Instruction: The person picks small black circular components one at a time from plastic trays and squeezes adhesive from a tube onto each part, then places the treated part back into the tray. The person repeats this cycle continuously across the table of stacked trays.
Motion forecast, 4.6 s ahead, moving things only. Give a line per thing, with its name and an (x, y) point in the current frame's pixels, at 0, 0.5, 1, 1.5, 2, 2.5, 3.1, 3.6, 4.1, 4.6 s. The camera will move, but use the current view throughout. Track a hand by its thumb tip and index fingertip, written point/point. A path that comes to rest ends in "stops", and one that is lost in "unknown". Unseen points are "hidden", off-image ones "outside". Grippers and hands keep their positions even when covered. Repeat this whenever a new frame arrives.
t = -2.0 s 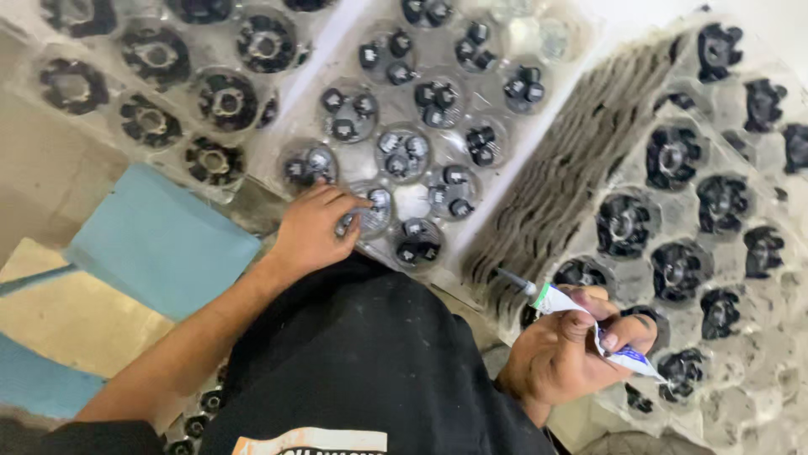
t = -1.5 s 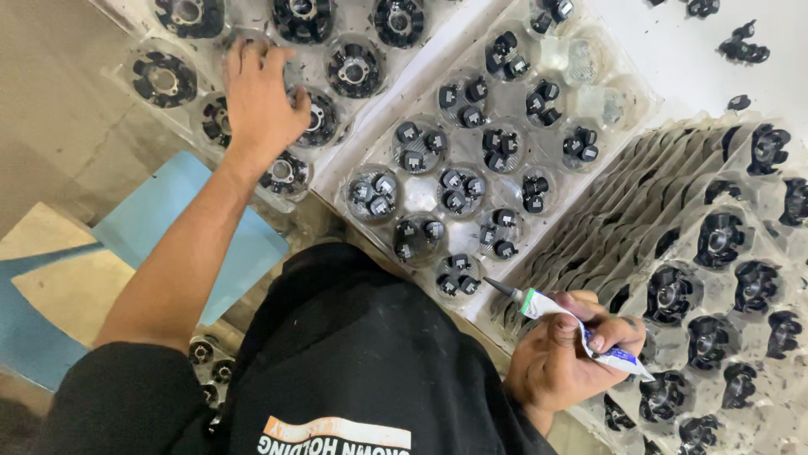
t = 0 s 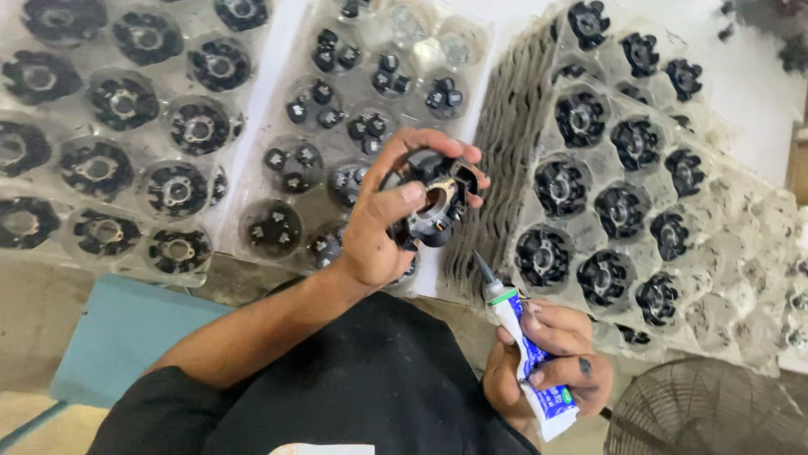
white and blue adhesive tube: (530, 356) (591, 415) (600, 423) (607, 415) (626, 395) (615, 386) (589, 377) (595, 372) (683, 447) outside
black circular stator: (427, 200) (593, 289) (622, 297) (612, 285) (569, 272) (556, 265) (521, 262) (515, 272) (619, 318) (698, 322)
left hand: (415, 192)/(449, 156) (589, 309)/(605, 277) (621, 309)/(629, 285) (610, 285)/(620, 264) (539, 234)/(581, 230) (526, 226)/(572, 227) (490, 226)/(532, 224) (483, 237)/(525, 235) (624, 280)/(632, 290) (728, 311)/(706, 301)
right hand: (502, 347)/(545, 362) (568, 368)/(605, 420) (577, 390)/(613, 429) (590, 377)/(619, 421) (610, 358)/(638, 403) (591, 338)/(631, 390) (564, 337)/(599, 381) (560, 339)/(605, 381) (676, 432)/(699, 451) outside

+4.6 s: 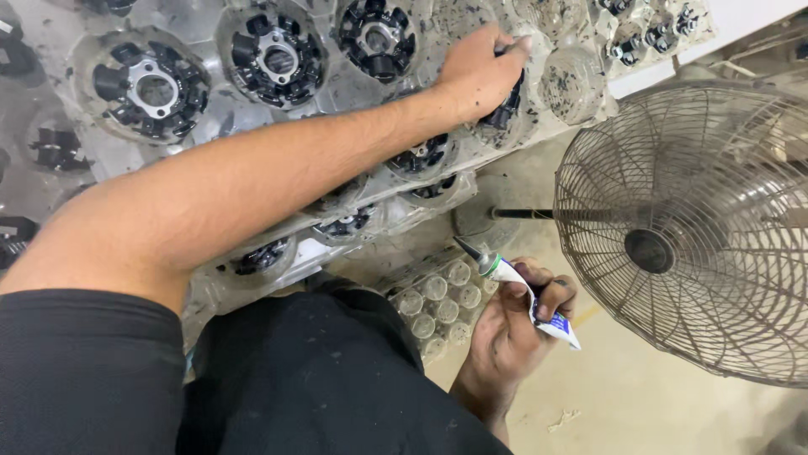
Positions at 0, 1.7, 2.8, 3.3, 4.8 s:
white and blue adhesive tube: (526, 293) (222, 266) (41, 338) (18, 357) outside
black circular stator: (502, 91) (479, 89) stops
left hand: (528, 51)/(509, 53) outside outside outside outside
right hand: (510, 287)/(540, 308) (184, 272)/(243, 261) (15, 339)/(59, 341) outside/(41, 353) outside

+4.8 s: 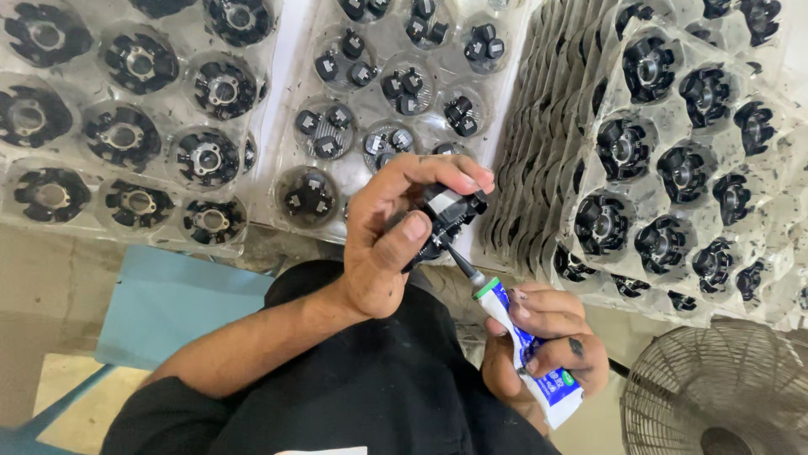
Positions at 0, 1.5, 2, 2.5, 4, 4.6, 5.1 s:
white and blue adhesive tube: (526, 348) (554, 328) (507, 336) (523, 327) (732, 430) (744, 374) (688, 281)
black circular stator: (438, 221) (425, 200) (432, 205) (435, 202) hidden (788, 225) (788, 225)
left hand: (416, 218)/(456, 191) (379, 178)/(429, 153) (390, 175)/(440, 159) (400, 169)/(445, 161) unknown
right hand: (492, 344)/(540, 350) (532, 319)/(572, 335) (474, 315)/(512, 340) (492, 297)/(532, 330) (724, 410)/(738, 435) (741, 363)/(748, 378) (673, 274)/(696, 285)

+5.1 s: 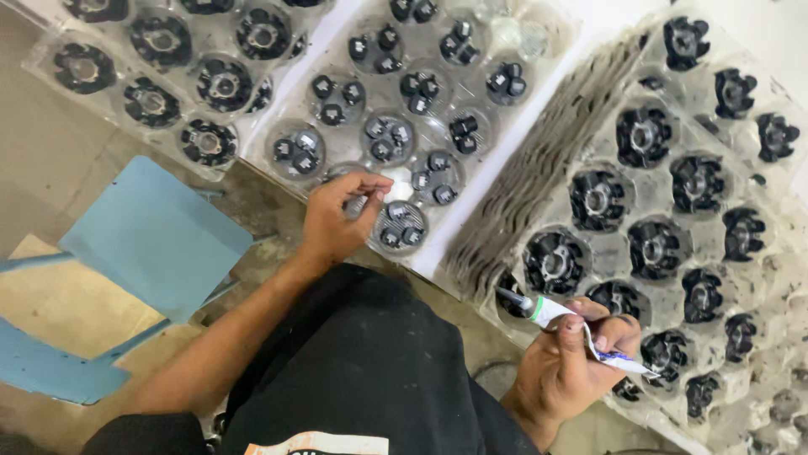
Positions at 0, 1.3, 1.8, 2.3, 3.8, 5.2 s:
white and blue adhesive tube: (587, 335) (476, 204) (481, 211) (441, 138) outside (344, 107)
clear plastic tray of stators: (202, 38) (202, 38) (202, 38) (202, 38) outside (205, 48)
left hand: (383, 193)/(389, 181) (317, 162)/(322, 152) (311, 180)/(316, 171) (141, 110)/(82, 113) outside outside
right hand: (572, 321)/(596, 345) (458, 191)/(491, 192) (462, 198)/(491, 196) (421, 127)/(447, 118) outside (337, 92)/(350, 109)

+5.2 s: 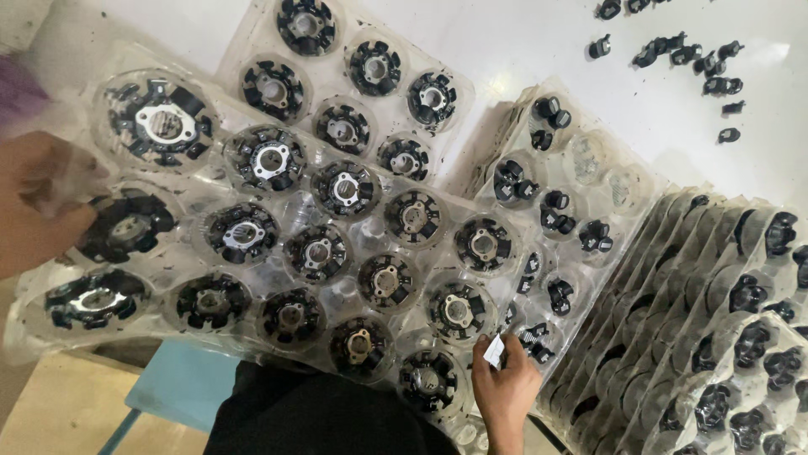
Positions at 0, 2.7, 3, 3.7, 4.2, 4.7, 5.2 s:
white and blue adhesive tube: (494, 351) hidden outside outside (533, 72) (555, 271) (546, 365)
black circular stator: (162, 123) (140, 305) (199, 267) (188, 229) (178, 214) (166, 224) (166, 224)
clear plastic tray of stators: (309, 253) (309, 198) (347, 158) (345, 134) (337, 132) (325, 139) (323, 153)
left hand: (88, 208)/(88, 174) (214, 366)/(163, 356) (258, 329)/(220, 333) (240, 294)/(212, 291) (227, 278)/(200, 276) (219, 289)/(196, 267) (426, 362)/(413, 322)

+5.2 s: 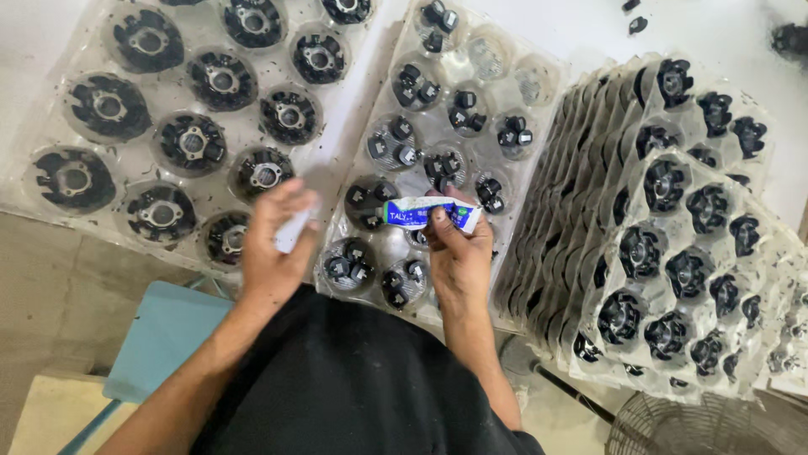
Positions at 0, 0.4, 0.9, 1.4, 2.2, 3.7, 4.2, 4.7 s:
white and blue adhesive tube: (427, 215) (451, 257) (460, 288) (472, 296) (412, 201) (190, 267) (149, 291) (159, 288)
black circular stator: (73, 178) (73, 178) (73, 178) (73, 178) (73, 178) (78, 117) (133, 165) (152, 168)
left hand: (310, 229)/(288, 191) (430, 265)/(429, 262) (450, 299)/(461, 285) (473, 331)/(461, 308) (239, 227)/(222, 202) outside outside/(55, 84) outside/(95, 93)
right hand: (442, 212)/(451, 189) (461, 260)/(474, 252) (501, 284)/(462, 261) (473, 290)/(479, 279) (408, 201)/(404, 194) (157, 218)/(214, 251) (111, 258)/(180, 289) (123, 252)/(180, 294)

